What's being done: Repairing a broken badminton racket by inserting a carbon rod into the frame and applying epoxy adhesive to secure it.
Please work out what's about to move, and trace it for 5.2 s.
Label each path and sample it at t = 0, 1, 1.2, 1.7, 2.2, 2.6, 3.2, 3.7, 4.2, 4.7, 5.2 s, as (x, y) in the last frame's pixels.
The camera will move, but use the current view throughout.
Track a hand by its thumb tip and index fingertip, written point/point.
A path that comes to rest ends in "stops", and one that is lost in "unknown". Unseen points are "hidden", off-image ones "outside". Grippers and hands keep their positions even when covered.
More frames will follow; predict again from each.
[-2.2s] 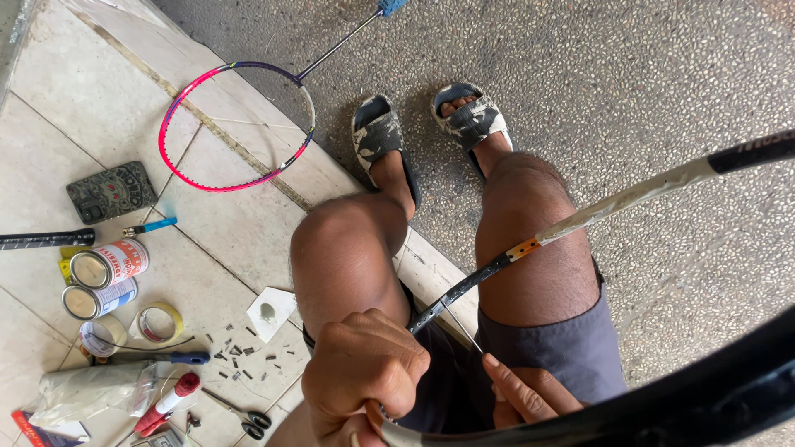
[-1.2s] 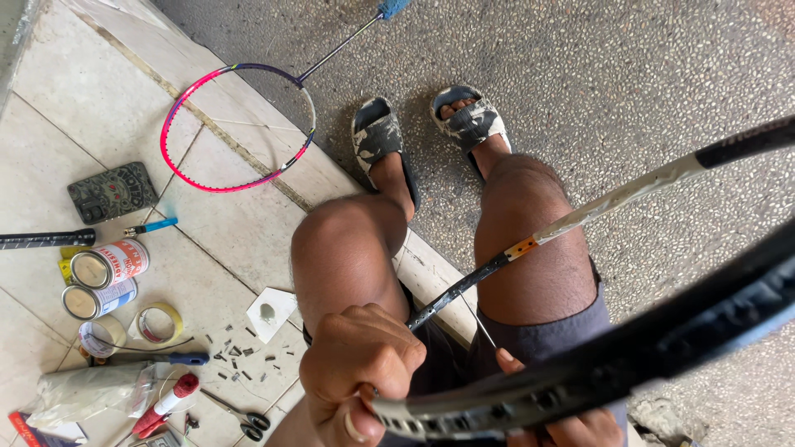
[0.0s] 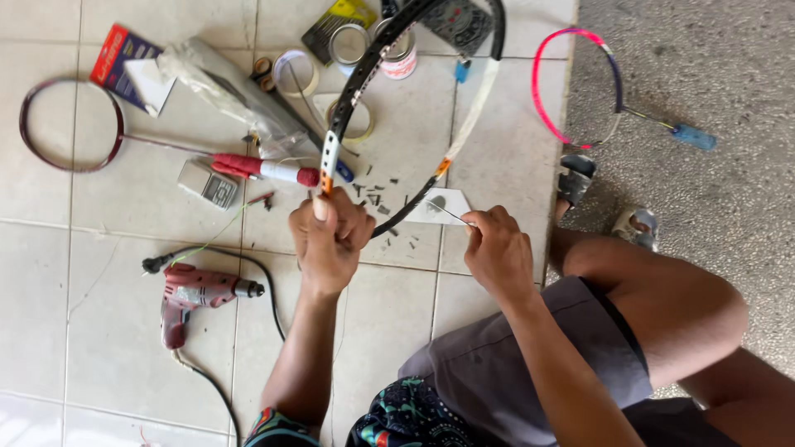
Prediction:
black, white and orange badminton racket: (370, 65) (325, 106) (320, 104) (396, 45) outside outside outside outside outside outside outside
thin metal applicator tool: (460, 219) (453, 225) (452, 226) (522, 290) outside (743, 415) (714, 417) (685, 409) (680, 405) (676, 406) (682, 407)
left hand: (315, 201)/(337, 239) (291, 216)/(315, 247) (283, 218)/(307, 251) (321, 226)/(340, 250) outside/(742, 367) outside outside outside outside outside outside
right hand: (477, 228)/(469, 221) (472, 236)/(462, 231) (469, 236)/(459, 232) (539, 318)/(530, 302) outside outside outside (685, 435)/(702, 431) (679, 435)/(693, 426) (675, 434)/(688, 426) (682, 432)/(694, 425)

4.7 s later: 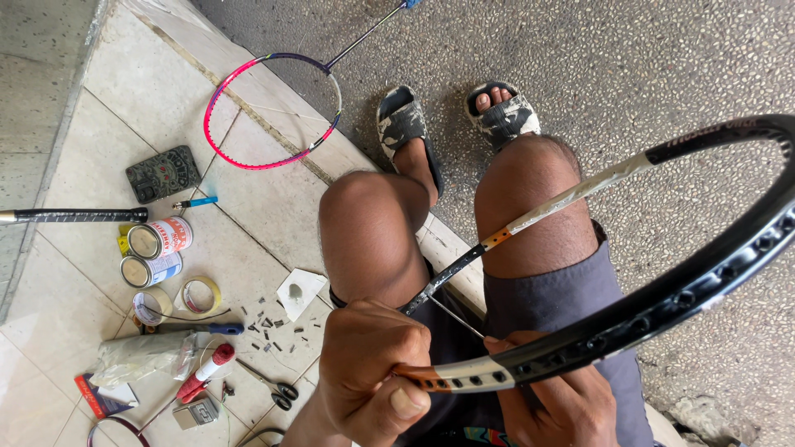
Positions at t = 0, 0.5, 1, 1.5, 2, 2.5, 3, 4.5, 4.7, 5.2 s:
black, white and orange badminton racket: (683, 298) (677, 296) (660, 273) outside outside (763, 240) (750, 229) (474, 137) (455, 116) (343, 95)
thin metal applicator tool: (476, 332) (473, 332) (489, 323) (492, 317) (490, 335) (484, 339) (491, 330) (491, 322) (485, 329) (488, 328)
left hand: (423, 387)/(409, 386) (419, 385)/(407, 387) (425, 376)/(389, 382) outside/(460, 427) (525, 434)/outside (522, 426)/(500, 444) (510, 435)/(473, 444) (363, 322)/(391, 348) (359, 313)/(386, 340) (325, 275)/(351, 310)
right hand: (499, 354)/(491, 344) (495, 352)/(487, 344) (516, 344)/(506, 342) (537, 372)/(519, 338) (511, 351)/(504, 347) (508, 355)/(499, 351) (514, 347)/(504, 342) (514, 343)/(500, 337) stops

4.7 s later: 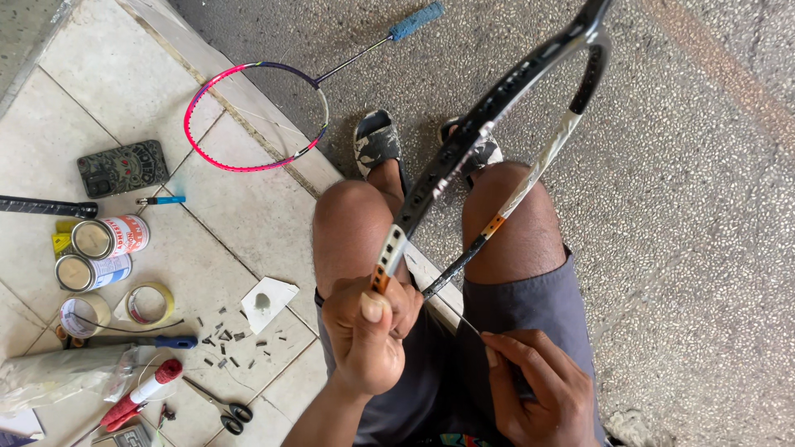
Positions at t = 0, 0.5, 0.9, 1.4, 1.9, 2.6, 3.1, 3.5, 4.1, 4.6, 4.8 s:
black, white and orange badminton racket: (472, 130) (368, 103) (334, 83) (316, 80) (336, 86) (450, 139) (351, 92) (350, 96) (563, 195) (677, 260) (739, 322)
thin metal applicator tool: (473, 328) (475, 327) (469, 332) (473, 332) (482, 330) (479, 326) (477, 329) (473, 328) (478, 321) (467, 308) (482, 307)
left hand: (378, 299)/(391, 332) (338, 266)/(353, 305) (321, 247)/(348, 291) (310, 233)/(344, 281) (328, 256)/(355, 300) (382, 312)/(388, 338) (332, 261)/(349, 299) (336, 266)/(351, 305) (426, 339)/(417, 362) (487, 364)/(447, 377) (527, 401)/(475, 391)
right hand: (494, 345)/(483, 337) (495, 344)/(484, 338) (486, 349)/(477, 342) (489, 353)/(482, 344) (496, 351)/(489, 346) (498, 348)/(487, 339) (493, 350)/(484, 342) (491, 350)/(482, 341) (497, 343)/(486, 331) (507, 349)/(494, 329) (504, 355)/(494, 322)

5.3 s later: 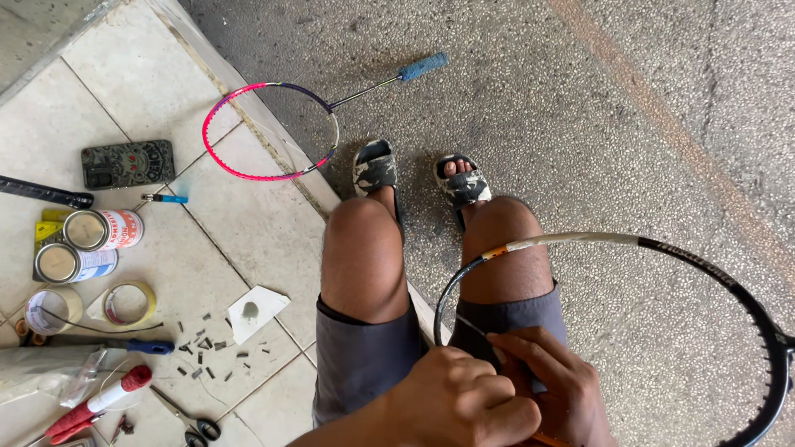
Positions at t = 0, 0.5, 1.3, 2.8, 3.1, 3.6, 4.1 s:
black, white and orange badminton racket: (727, 282) (713, 294) (729, 375) (380, 122) (360, 117) (376, 122) (484, 174)
thin metal applicator tool: (478, 329) (483, 316) (473, 333) (466, 340) (466, 340) (477, 334) (482, 328)
left hand: (523, 408)/(506, 413) (527, 414)/(508, 421) (526, 417)/(471, 400) (353, 253)/(369, 293) (342, 242)/(361, 288) (348, 255)/(368, 298) (404, 310)/(413, 346)
right hand: (505, 370)/(492, 344) (515, 342)/(495, 328) (497, 352)/(489, 346) (485, 362)/(476, 350) (485, 364)/(476, 353) (491, 360)/(482, 347) (502, 354)/(489, 341)

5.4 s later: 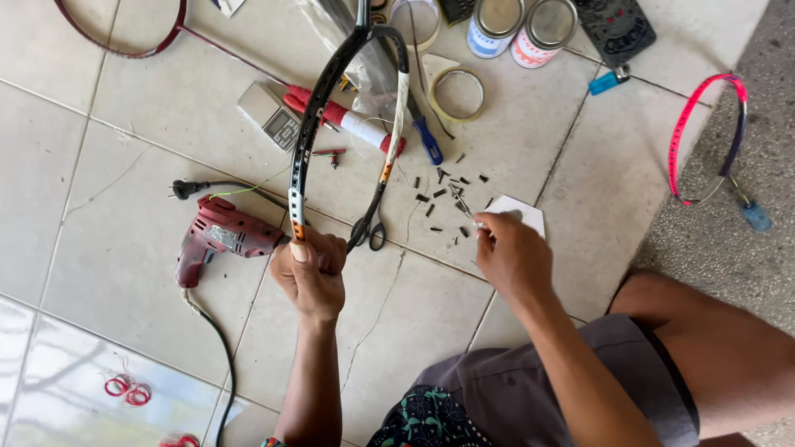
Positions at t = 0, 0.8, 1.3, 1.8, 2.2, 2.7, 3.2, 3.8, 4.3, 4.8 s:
black, white and orange badminton racket: (317, 106) (300, 122) (299, 123) (295, 117) (572, 103) outside outside outside outside outside
thin metal applicator tool: (475, 220) (451, 226) (453, 223) (457, 226) (711, 354) outside outside outside outside outside
left hand: (294, 244)/(322, 275) (289, 245)/(320, 273) (288, 248)/(319, 275) (284, 248)/(314, 278) (461, 280)/(448, 298) outside outside outside outside outside
right hand: (480, 236)/(475, 222) (458, 244)/(457, 228) (460, 241)/(460, 226) (470, 248)/(465, 234) (707, 387)/(713, 377) outside outside outside outside outside

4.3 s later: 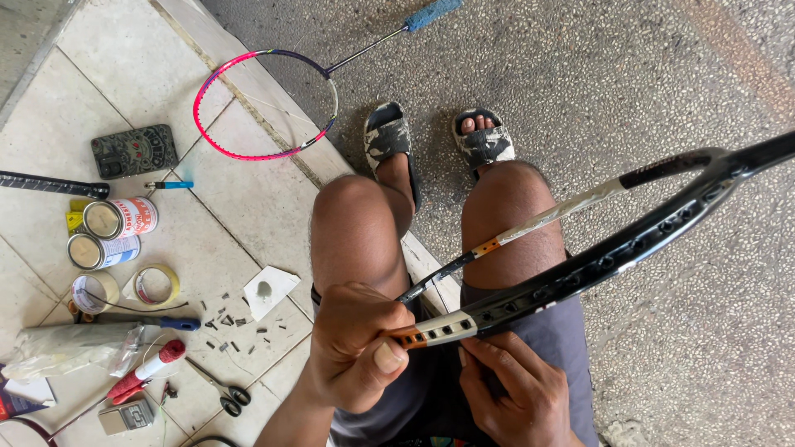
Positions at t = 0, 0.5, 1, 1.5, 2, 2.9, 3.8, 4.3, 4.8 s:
black, white and orange badminton racket: (609, 257) (606, 260) (607, 263) (608, 265) (607, 263) (37, 246) (23, 350) (16, 362) (8, 370)
thin metal applicator tool: (450, 315) (447, 314) (446, 315) (447, 316) (447, 315) (260, 367) (274, 309) (280, 304) (282, 306)
left hand: (400, 347)/(384, 358) (399, 352)/(384, 361) (398, 353)/(375, 360) (400, 354)/(378, 362) (398, 351)/(379, 361) outside outside outside outside
right hand: (465, 347)/(462, 341) (464, 348)/(461, 345) (465, 350)/(461, 346) (466, 351)/(462, 351) (466, 348)/(461, 346) (291, 372)/(270, 362) (288, 313)/(287, 305) (299, 308)/(299, 306) (305, 307)/(301, 307)

